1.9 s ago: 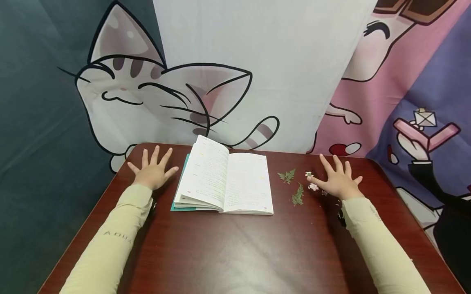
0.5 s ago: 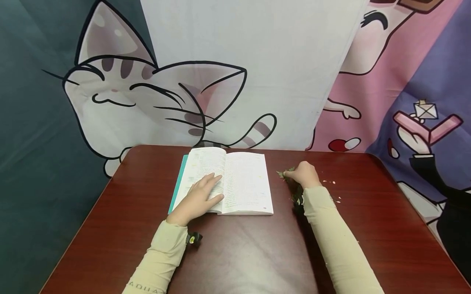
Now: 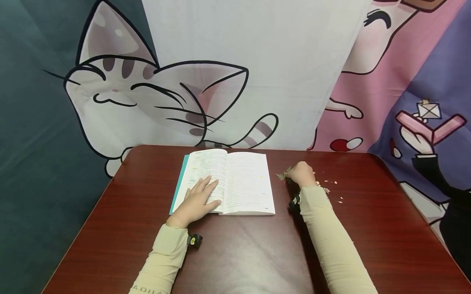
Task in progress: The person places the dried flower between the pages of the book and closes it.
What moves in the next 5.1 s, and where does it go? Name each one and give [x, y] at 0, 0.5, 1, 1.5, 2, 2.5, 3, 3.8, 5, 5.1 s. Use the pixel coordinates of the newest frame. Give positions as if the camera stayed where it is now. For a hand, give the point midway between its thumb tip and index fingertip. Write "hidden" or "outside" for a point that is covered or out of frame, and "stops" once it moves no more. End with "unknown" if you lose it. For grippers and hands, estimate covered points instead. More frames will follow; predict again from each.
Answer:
branched dried green leaf: [283, 175] [280, 177] [280, 175] [276, 169] [259, 168] [242, 168] [234, 174] [233, 175] [226, 173] [226, 173]
right hand: [290, 177] [289, 176] [285, 171] [281, 166] [265, 166] [248, 167] [239, 172] [240, 173] [258, 208] [258, 208]

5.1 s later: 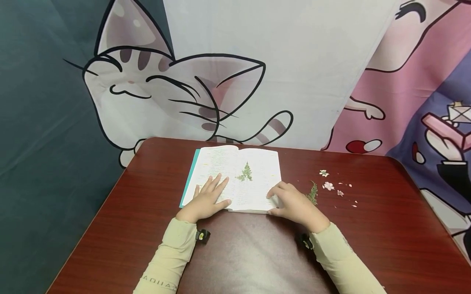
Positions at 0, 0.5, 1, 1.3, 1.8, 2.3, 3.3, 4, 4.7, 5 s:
right hand: [268, 207] [269, 200] [279, 172] [268, 169] [237, 173] [229, 179] [267, 183] [311, 193] [315, 206] [321, 203]

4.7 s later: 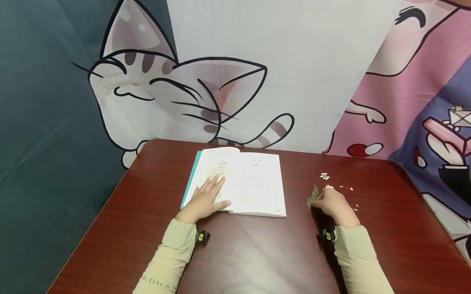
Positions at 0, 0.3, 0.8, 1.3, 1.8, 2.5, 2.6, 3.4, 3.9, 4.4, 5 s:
long dried green leaf: [313, 197] [311, 196] [306, 189] [301, 180] [291, 177] [262, 171] [258, 171] [248, 176] stops
right hand: [316, 208] [321, 205] [313, 198] [305, 186] [293, 183] [264, 177] [260, 176] [249, 180] [252, 178] [260, 183] [268, 204]

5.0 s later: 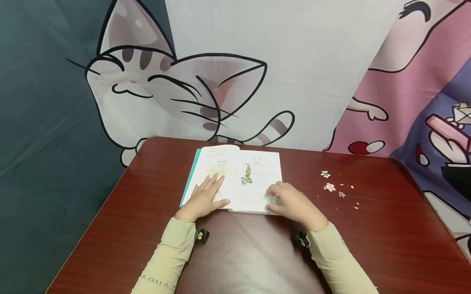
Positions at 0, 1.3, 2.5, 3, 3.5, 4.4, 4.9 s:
right hand: [268, 203] [266, 196] [260, 173] [241, 166] [233, 172] [230, 172] [243, 177]

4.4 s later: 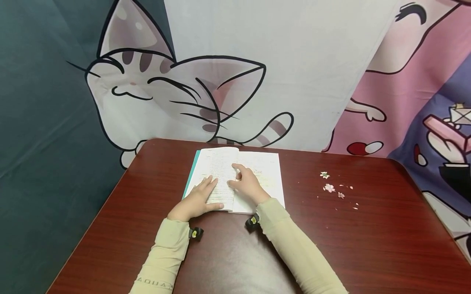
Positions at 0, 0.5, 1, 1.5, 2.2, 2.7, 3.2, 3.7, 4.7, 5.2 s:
small white dried flower: [325, 175] [325, 175] [324, 175] [324, 176] [323, 174] [322, 174] [320, 174] [320, 174] [306, 170] [289, 170]
right hand: [230, 174] [242, 178] [295, 167] [326, 172] [327, 180] [327, 180] [324, 178] [324, 180] [311, 172] [293, 171]

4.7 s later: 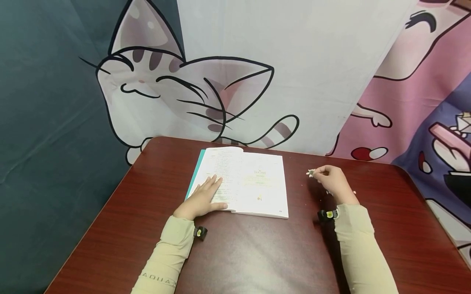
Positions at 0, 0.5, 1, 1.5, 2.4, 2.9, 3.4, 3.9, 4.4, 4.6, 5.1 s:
small white dried flower: [311, 173] [293, 172] [272, 171] [253, 175] [246, 179] stops
right hand: [315, 175] [297, 173] [274, 173] [256, 177] [248, 180] [251, 177] [276, 175] [284, 182] [284, 179] [285, 175] [278, 169]

